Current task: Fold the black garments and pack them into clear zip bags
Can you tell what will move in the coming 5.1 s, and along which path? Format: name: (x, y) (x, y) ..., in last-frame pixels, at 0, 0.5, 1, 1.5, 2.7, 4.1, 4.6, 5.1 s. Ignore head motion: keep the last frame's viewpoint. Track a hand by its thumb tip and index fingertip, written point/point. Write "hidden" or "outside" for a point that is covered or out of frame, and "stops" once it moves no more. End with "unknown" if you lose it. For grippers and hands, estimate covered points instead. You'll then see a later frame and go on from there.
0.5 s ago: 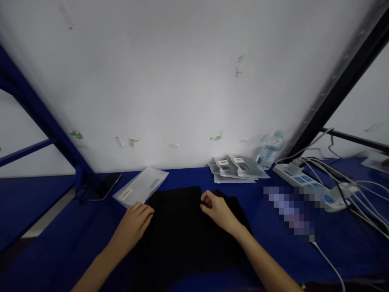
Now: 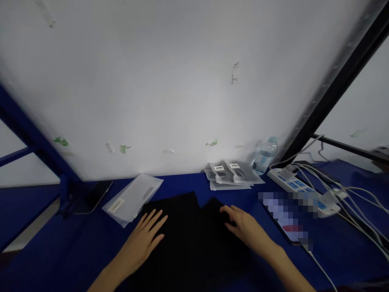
black garment: hidden hidden hidden hidden hidden (160, 189) (167, 235) (164, 234)
clear zip bag: (243, 173) (243, 173) (243, 173) (239, 168) (170, 193) hidden (117, 203) (116, 203)
stack of empty zip bags: (132, 199) (130, 200) (120, 204) (122, 203) (112, 206) (112, 206) hidden hidden
left hand: (162, 234)/(170, 217) (132, 217)/(139, 204) (124, 221)/(130, 208) (133, 211)/(142, 200) (148, 206)/(152, 204) unknown
right hand: (232, 221)/(222, 213) (216, 199)/(212, 197) (241, 181)/(241, 185) (226, 172)/(226, 174) (190, 190)/(187, 191) (187, 208)/(175, 200) (174, 265)/(167, 238) (186, 216)/(184, 213)

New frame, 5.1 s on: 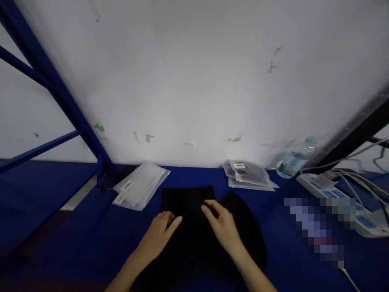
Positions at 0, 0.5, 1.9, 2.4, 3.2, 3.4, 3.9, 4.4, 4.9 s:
black garment: (191, 217) (196, 217) (208, 236) (209, 238) (215, 230) stops
clear zip bag: (249, 173) (249, 173) (249, 173) (249, 173) (252, 170) (253, 171) (200, 203) (199, 208) (199, 207)
left hand: (179, 219)/(178, 222) (184, 229)/(184, 221) unknown
right hand: (204, 205)/(202, 203) (207, 216)/(203, 197) (265, 254)/(256, 251) (211, 194)/(211, 196) (254, 182)/(250, 177) (255, 177)/(252, 176) (209, 220)/(199, 214) (218, 225)/(206, 216) (222, 221)/(213, 211)

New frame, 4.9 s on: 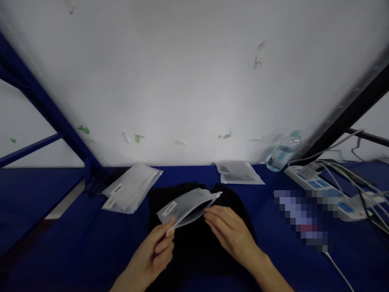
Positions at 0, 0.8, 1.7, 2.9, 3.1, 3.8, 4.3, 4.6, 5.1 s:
black garment: (192, 211) (170, 216) (182, 221) (195, 232) (196, 232) (197, 235) (197, 227) (205, 226) (205, 226)
clear zip bag: (187, 207) (179, 197) (131, 188) stops
left hand: (175, 217)/(168, 237) (157, 197)/(165, 196) (169, 227)/(167, 225) (148, 212)/(153, 207) (145, 267)/(158, 259) (152, 251)/(163, 237) (171, 203)/(175, 190) (174, 206)/(176, 190) unknown
right hand: (213, 218)/(204, 210) (197, 232)/(185, 226) (203, 215)/(201, 210) (229, 194)/(226, 192) (249, 225)/(245, 219) (231, 217)/(223, 218) (213, 196)/(208, 184) (209, 204)/(212, 189) (242, 182)/(239, 177)

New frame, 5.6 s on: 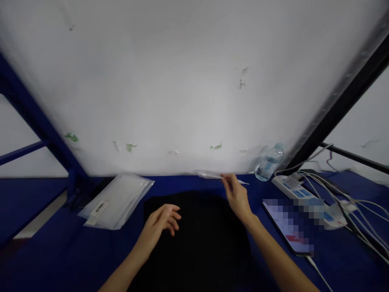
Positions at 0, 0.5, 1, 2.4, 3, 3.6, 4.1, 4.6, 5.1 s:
black garment: hidden (183, 229) (183, 235) (181, 255) (181, 257) (180, 241) (178, 230) (191, 242) (192, 243)
clear zip bag: (220, 177) (183, 224) (181, 231) (177, 229) (147, 214) (122, 202) stops
left hand: (170, 205)/(178, 210) (171, 239)/(165, 266) (162, 247)/(153, 271) (154, 218)/(162, 218) unknown
right hand: (223, 182)/(221, 180) (187, 259)/(177, 249) (218, 229)/(208, 221) (204, 255)/(182, 238) (195, 278)/(180, 259) (200, 218)/(196, 214) (201, 216)/(198, 211) (229, 204)/(231, 196) (237, 229)/(234, 225)

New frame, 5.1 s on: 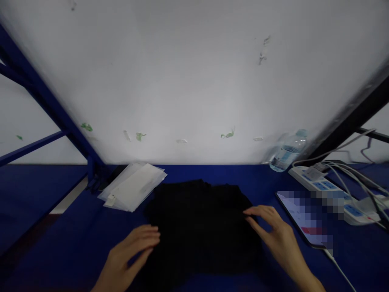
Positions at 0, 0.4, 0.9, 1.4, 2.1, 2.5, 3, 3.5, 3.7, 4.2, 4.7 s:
right hand: (247, 217)/(244, 213) (256, 239)/(249, 234) (202, 190)/(202, 194) (236, 201)/(227, 193) (233, 186)/(233, 181) (212, 215)/(216, 194) (220, 196)/(219, 190) (227, 189)/(224, 187) (227, 189)/(225, 189) (227, 188)/(223, 186) (228, 189)/(223, 186)

